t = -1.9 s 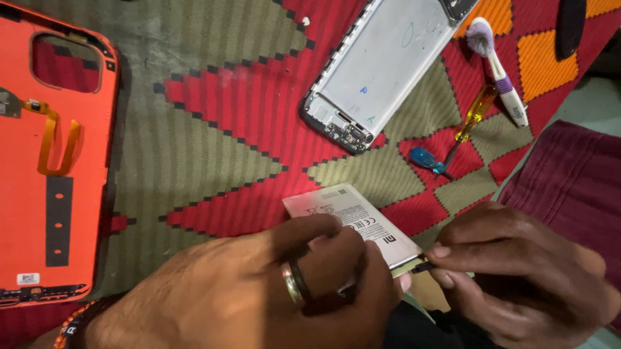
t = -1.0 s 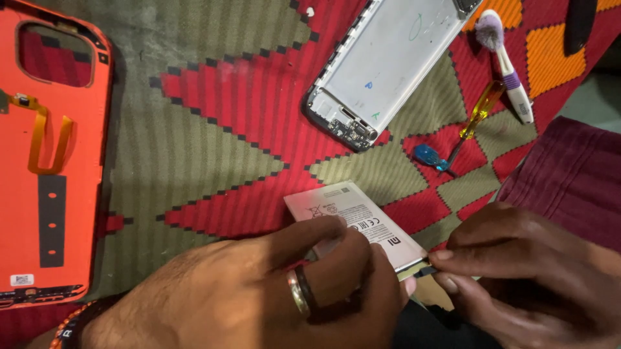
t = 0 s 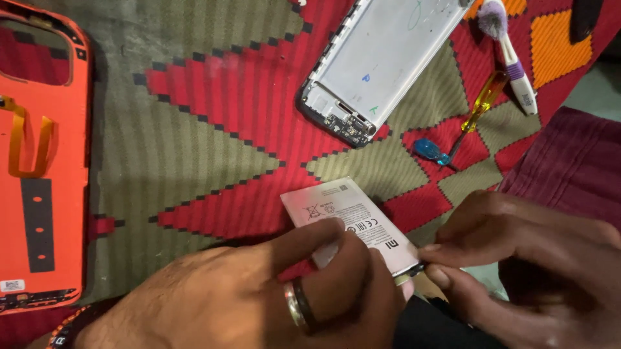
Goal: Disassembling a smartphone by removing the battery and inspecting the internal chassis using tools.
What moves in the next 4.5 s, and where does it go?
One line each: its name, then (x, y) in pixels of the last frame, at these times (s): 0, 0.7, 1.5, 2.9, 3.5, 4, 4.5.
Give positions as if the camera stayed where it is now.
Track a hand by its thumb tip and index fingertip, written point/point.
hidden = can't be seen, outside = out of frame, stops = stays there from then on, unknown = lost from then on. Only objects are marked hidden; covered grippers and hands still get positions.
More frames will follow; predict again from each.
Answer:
left hand: (339, 295)/(383, 279) (345, 296)/(377, 267) (340, 311)/(375, 262) (336, 305)/(371, 255) (314, 344)/(365, 253) (389, 336)/(383, 270) outside/(376, 307)

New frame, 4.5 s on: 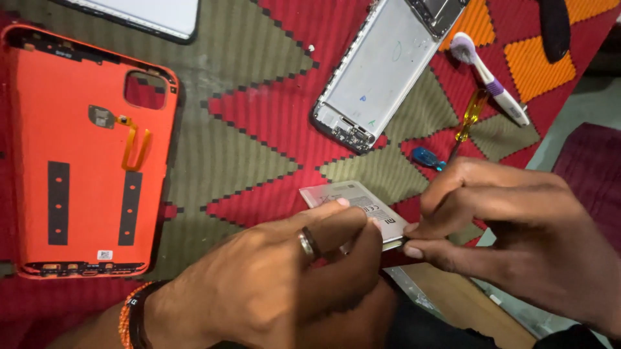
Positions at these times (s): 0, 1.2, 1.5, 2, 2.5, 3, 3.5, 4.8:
silver Mi phone battery: (357, 210) (347, 209) (348, 208) (349, 207) (356, 207) (371, 210) (375, 210) (380, 211)
left hand: (352, 320)/(377, 256) (370, 271)/(373, 271) (365, 267)/(374, 263) (358, 265)/(366, 271) (342, 261)/(382, 250) (384, 254)/(392, 249) (390, 258)/(399, 256) (391, 257)/(360, 278)
right hand: (407, 262)/(427, 247) (388, 268)/(398, 252) (388, 266)/(395, 248) (392, 267)/(395, 246) (420, 256)/(417, 231) (429, 236)/(438, 225) (436, 239)/(427, 231) (445, 241)/(418, 243)

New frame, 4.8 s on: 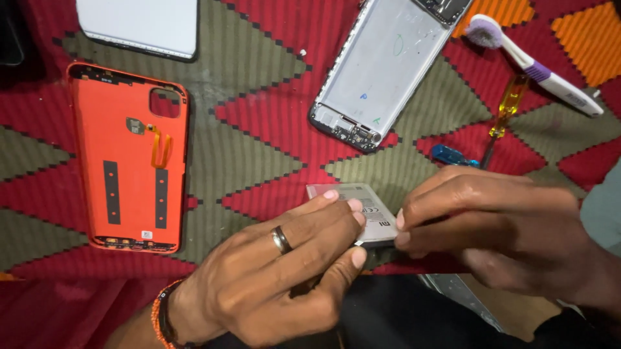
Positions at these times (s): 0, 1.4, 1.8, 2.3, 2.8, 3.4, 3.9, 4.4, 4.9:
silver Mi phone battery: (359, 210) (352, 215) (352, 215) (355, 216) (360, 211) (366, 204) (366, 203) (367, 199) (369, 198)
left hand: (360, 255)/(328, 272) (333, 256)/(324, 263) (335, 258)/(335, 264) (346, 261)/(344, 264) (344, 258)/(343, 257) (326, 233)/(355, 222) (333, 231)/(355, 219) (333, 228)/(352, 212) (340, 205)/(350, 201)
right hand: (431, 245)/(404, 245) (408, 253)/(400, 247) (402, 256)/(402, 240) (398, 262)/(400, 240) (402, 248)/(403, 246) (402, 219)/(408, 219) (418, 215)/(457, 216) (418, 204)/(451, 192) (418, 186)/(434, 171)

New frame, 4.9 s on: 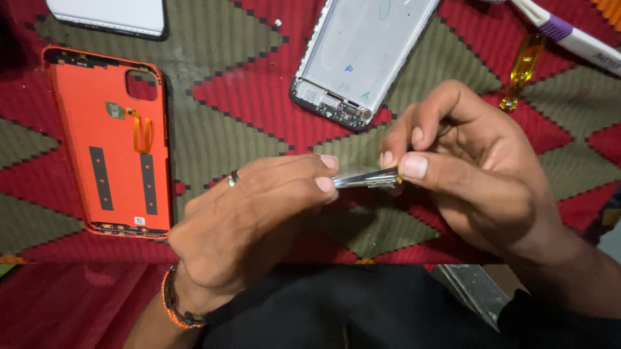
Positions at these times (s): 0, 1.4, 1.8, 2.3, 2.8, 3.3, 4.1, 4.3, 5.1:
silver Mi phone battery: (349, 178) (344, 180) (345, 181) (345, 185) (344, 187) (346, 189) (344, 203) (341, 213) (356, 212)
left hand: (316, 185)/(325, 181) (301, 211)/(322, 197) (303, 212)/(320, 198) (306, 214)/(322, 199) (310, 203)/(321, 198) (308, 217)/(330, 207) (335, 233)/(312, 200) (332, 262)/(326, 210) outside/(264, 278)
right hand: (406, 164)/(422, 147) (383, 194)/(405, 179) (388, 193)/(401, 183) (384, 196)/(398, 196) (388, 195)/(401, 188) (390, 186)/(407, 185) (389, 200)/(402, 204) (390, 223)/(398, 217) (394, 272)/(399, 281)

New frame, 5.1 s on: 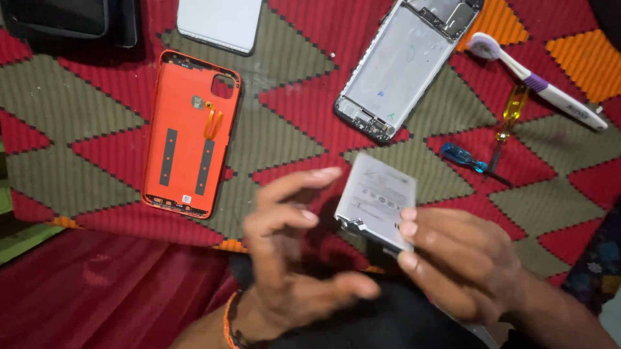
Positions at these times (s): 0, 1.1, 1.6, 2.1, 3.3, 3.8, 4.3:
silver Mi phone battery: (376, 202) (355, 301) (338, 294) (341, 304) (345, 300) (344, 298) (347, 288)
left hand: (370, 291)/(315, 218) (304, 280)/(359, 249) (299, 247)/(353, 247) (304, 265)/(359, 263) (323, 283)/(338, 278) (320, 293)/(340, 286) (327, 298)/(343, 283)
right hand: (405, 256)/(410, 258) (389, 263)/(403, 252) (382, 266)/(381, 252) (377, 285)/(384, 266) (369, 288)/(384, 275) (368, 289)/(385, 279) (379, 297)/(398, 291)

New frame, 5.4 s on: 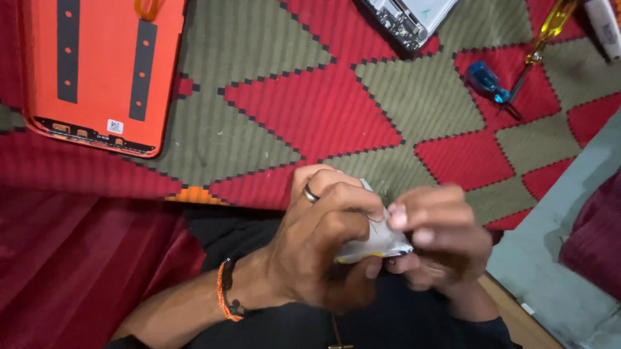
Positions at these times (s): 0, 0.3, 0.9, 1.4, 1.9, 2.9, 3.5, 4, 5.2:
silver Mi phone battery: (376, 237) (376, 236) (373, 236) (376, 236) (367, 241) (370, 233) (374, 230) (374, 218) (388, 218)
left hand: (376, 257)/(364, 234) (381, 256)/(363, 229) (381, 254)/(363, 226) (382, 252)/(361, 226) (379, 262)/(375, 225) (382, 253)/(377, 223) (379, 250)/(373, 217) (373, 250)/(360, 226) (372, 250)/(376, 247)
right hand: (399, 264)/(417, 235) (394, 255)/(393, 236) (397, 257)/(397, 238) (415, 249)/(406, 231) (401, 244)/(399, 238) (394, 246)/(396, 245) (404, 243)/(410, 251) (404, 233)/(408, 239) (409, 233)/(413, 237)

